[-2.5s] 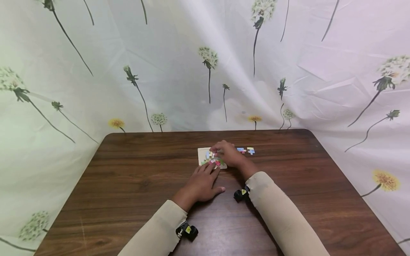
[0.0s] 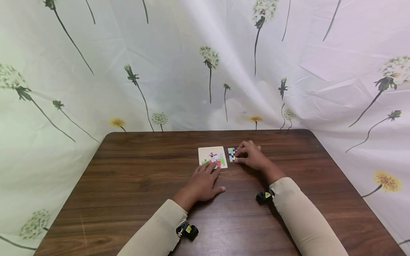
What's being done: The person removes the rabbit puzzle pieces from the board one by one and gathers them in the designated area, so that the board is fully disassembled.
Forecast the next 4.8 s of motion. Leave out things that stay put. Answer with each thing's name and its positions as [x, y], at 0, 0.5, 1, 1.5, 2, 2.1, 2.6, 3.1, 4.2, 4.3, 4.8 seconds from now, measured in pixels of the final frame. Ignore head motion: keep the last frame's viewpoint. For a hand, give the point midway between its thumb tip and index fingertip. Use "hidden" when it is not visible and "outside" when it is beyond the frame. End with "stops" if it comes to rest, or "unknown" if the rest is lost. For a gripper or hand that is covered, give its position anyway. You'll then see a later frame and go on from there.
rabbit face puzzle piece: [213, 156] [213, 156] [213, 156] [213, 156] [213, 156] [213, 156] [213, 156] [213, 155] [215, 154] [216, 153] [224, 152]
right hand: [226, 159] [224, 156] [215, 154] [209, 154] [206, 155] [206, 155] [206, 156] [207, 155] [208, 150] [209, 149] [217, 149]

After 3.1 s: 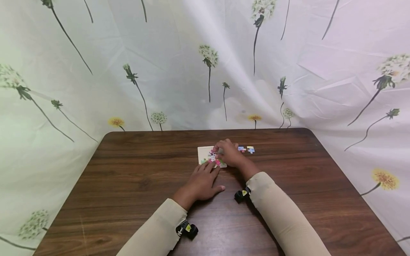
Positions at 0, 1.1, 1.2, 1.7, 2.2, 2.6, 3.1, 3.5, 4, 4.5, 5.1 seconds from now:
rabbit face puzzle piece: [212, 154] [214, 153] [215, 152] [223, 151] [230, 152] [234, 152] [240, 153] [243, 156] stops
right hand: [206, 154] [207, 149] [208, 148] [216, 148] [222, 148] [227, 149] [233, 150] [236, 152] [236, 154] stops

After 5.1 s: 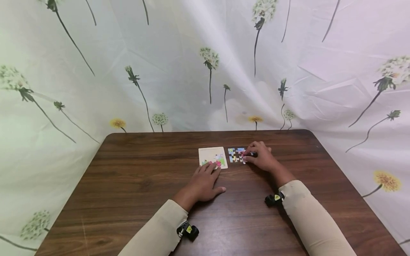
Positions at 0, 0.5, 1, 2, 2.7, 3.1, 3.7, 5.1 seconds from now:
light blue and white puzzle piece: [221, 157] [221, 157] [221, 157] [220, 157] [219, 157] [219, 156] [219, 156] [231, 153]
right hand: [235, 157] [227, 156] [220, 156] [213, 157] [213, 156] [214, 156] [213, 155] [226, 153]

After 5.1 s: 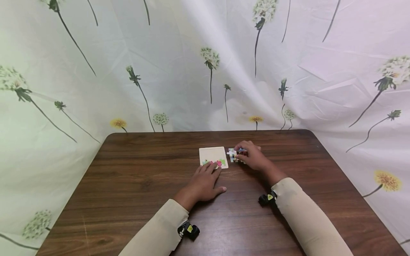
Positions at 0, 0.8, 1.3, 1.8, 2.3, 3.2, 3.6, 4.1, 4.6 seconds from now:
light blue and white puzzle piece: [232, 153] [242, 155] [248, 156] [252, 157] [253, 159] [253, 158] [252, 157] stops
right hand: [226, 153] [236, 155] [242, 155] [247, 157] [248, 159] [248, 157] [247, 156] [245, 154] [236, 153]

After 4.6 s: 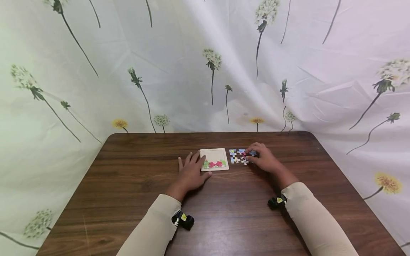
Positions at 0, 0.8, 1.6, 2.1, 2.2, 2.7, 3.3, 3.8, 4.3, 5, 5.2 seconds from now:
right hand: [237, 155] [224, 154] [206, 158] [203, 162] [203, 162] [202, 164] [202, 163] [203, 163] [202, 163] [202, 160] [202, 160]

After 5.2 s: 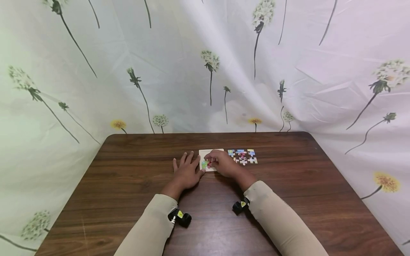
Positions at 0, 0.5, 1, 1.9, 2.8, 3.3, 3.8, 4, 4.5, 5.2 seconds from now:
green corner puzzle piece: [205, 165] [206, 164] [217, 164] [231, 166] [234, 169] [234, 169] [234, 169] [234, 169] [234, 169] hidden
right hand: [199, 161] [199, 159] [210, 160] [224, 163] [227, 165] [226, 169] [226, 169] [227, 164] [220, 161] [208, 162]

